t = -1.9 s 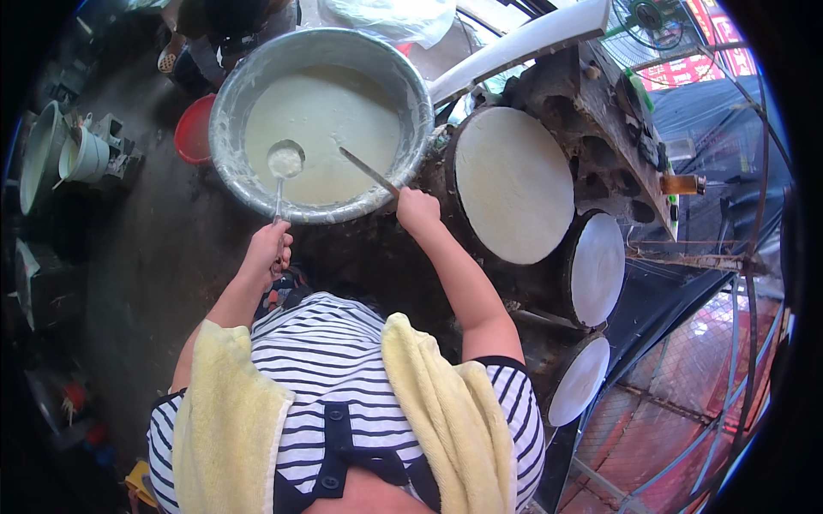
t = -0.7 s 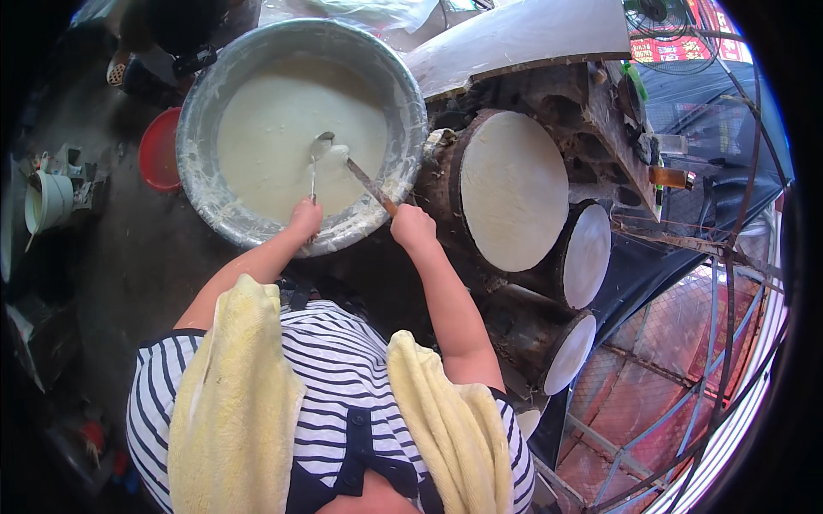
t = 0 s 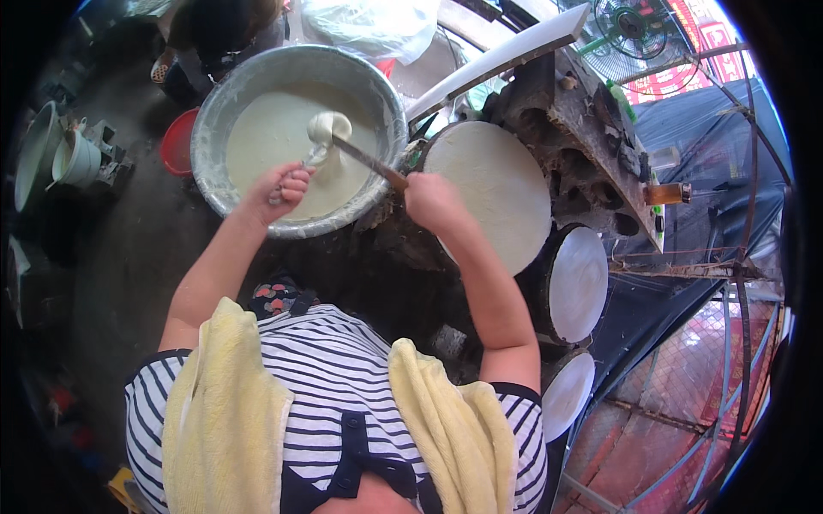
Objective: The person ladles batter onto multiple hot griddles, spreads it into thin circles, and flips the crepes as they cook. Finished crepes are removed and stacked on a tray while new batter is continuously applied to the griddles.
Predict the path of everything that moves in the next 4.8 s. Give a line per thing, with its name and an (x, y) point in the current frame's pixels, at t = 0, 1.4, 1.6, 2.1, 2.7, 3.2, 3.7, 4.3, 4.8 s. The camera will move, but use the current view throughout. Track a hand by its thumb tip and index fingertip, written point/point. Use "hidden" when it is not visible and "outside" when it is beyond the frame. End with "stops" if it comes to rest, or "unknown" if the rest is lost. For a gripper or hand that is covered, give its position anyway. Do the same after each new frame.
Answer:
long-handled metal ladle: (310, 154) (572, 262) (614, 307) (599, 314) (593, 300) (603, 284) (612, 273) (597, 280) (588, 272)
long flat spreading spatula with wooden handle: (379, 168) (558, 334) (562, 354) (561, 345) (563, 338) (572, 322) (580, 327) (580, 304) (579, 296)
left hand: (298, 164)/(311, 170) (546, 258)/(546, 276) (604, 299)/(599, 311) (584, 321)/(577, 321) (563, 301)/(574, 295) (570, 291)/(582, 281) (576, 296)/(581, 286) (564, 309)/(564, 300) (555, 303)/(556, 296)
right hand: (412, 196)/(411, 197) (535, 342)/(533, 341) (544, 361)/(542, 358) (544, 355)/(544, 349) (544, 346)/(550, 343) (554, 333)/(558, 328) (561, 335)/(565, 328) (565, 317)/(568, 311) (563, 314)/(566, 308)

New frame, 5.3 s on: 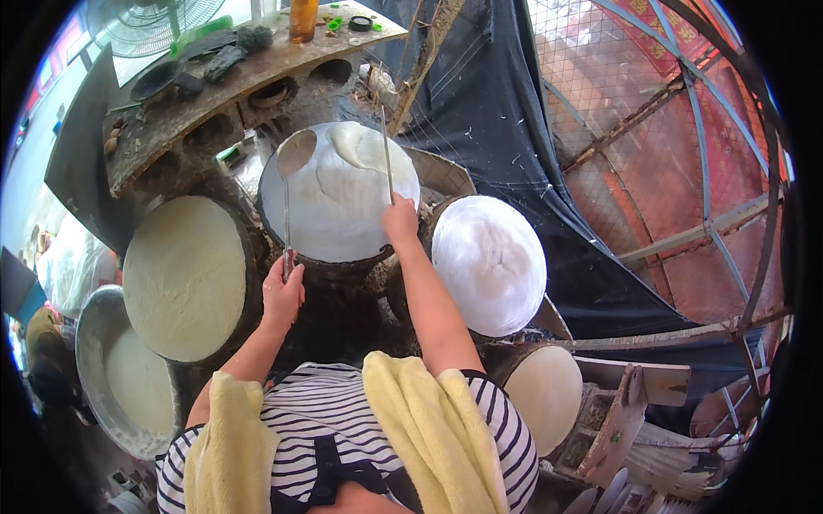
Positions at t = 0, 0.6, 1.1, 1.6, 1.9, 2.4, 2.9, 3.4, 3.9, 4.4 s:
long-handled metal ladle: (285, 197) (279, 205) (262, 209) (251, 215) (245, 217) (229, 223) (214, 251) (222, 251) (199, 272) (218, 277)
long flat spreading spatula with wooden handle: (390, 170) (355, 185) (353, 176) (355, 161) (331, 188) (330, 183) (325, 177) (370, 209) (300, 278) (313, 275)
left hand: (300, 267)/(298, 255) (294, 273)/(293, 262) (286, 276)/(282, 265) (282, 281)/(278, 270) (276, 280)/(272, 269) (264, 285)/(260, 275) (256, 307)/(250, 298) (252, 314)/(250, 302) (219, 342)/(220, 328) (229, 347)/(231, 333)
right hand: (387, 208)/(386, 197) (364, 223)/(362, 214) (376, 203)/(369, 196) (379, 187)/(371, 177) (382, 209)/(370, 202) (385, 193)/(370, 187) (373, 173)/(357, 173) (414, 238)/(415, 232) (293, 287)/(284, 291) (308, 290)/(298, 295)

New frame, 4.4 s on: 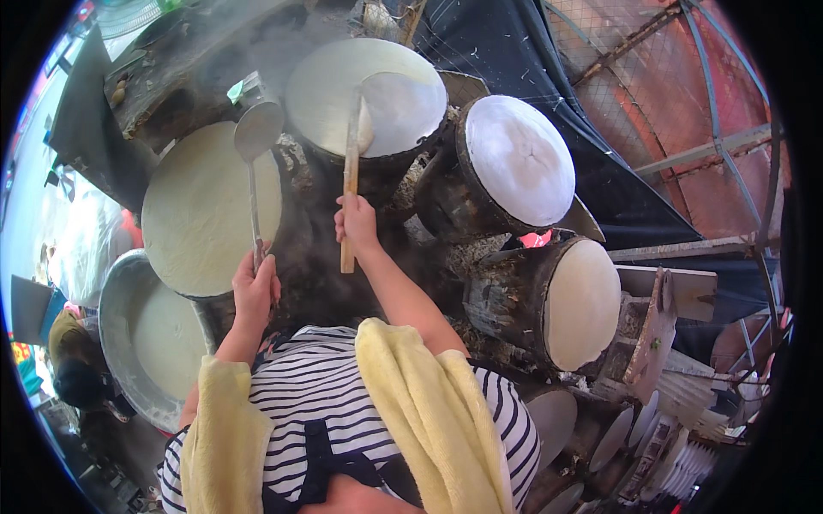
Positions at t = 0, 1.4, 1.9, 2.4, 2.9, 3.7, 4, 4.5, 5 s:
long-handled metal ladle: (253, 185) (326, 159) (331, 149) (319, 134) (306, 131) (327, 129) (322, 130) (315, 131) (328, 87)
long flat spreading spatula with wooden handle: (351, 177) (392, 181) (417, 159) (419, 151) (439, 108) (434, 121) (447, 131) (409, 122) (414, 125)
left hand: (271, 259)/(271, 245) (341, 234)/(337, 222) (345, 222)/(341, 211) (330, 206)/(328, 197) (311, 202)/(313, 192) (330, 195)/(332, 187) unknown
right hand: (347, 192)/(337, 201) (403, 190)/(397, 208) (424, 174)/(421, 191) (431, 169)/(429, 186) (444, 144)/(445, 116) (431, 147)/(435, 125) (436, 164)/(446, 141) (416, 158)/(417, 133) (416, 165)/(420, 142)

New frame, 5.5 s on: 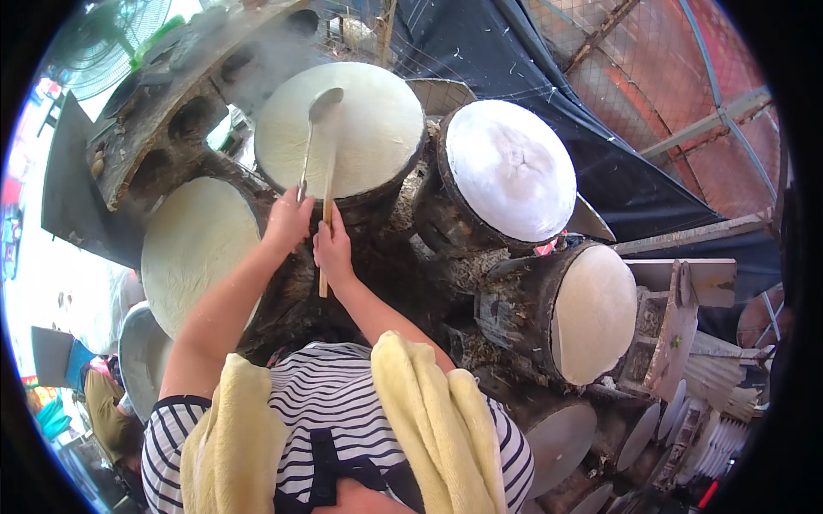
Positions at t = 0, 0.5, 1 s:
long-handled metal ladle: (309, 141) (269, 140) (263, 142)
long flat spreading spatula with wooden handle: (328, 206) (366, 170) (381, 159)
left hand: (312, 199)/(307, 198) (247, 159)/(274, 144) (250, 173)/(277, 162)
right hand: (322, 225)/(331, 203) (386, 209)/(382, 182) (390, 204)/(392, 174)

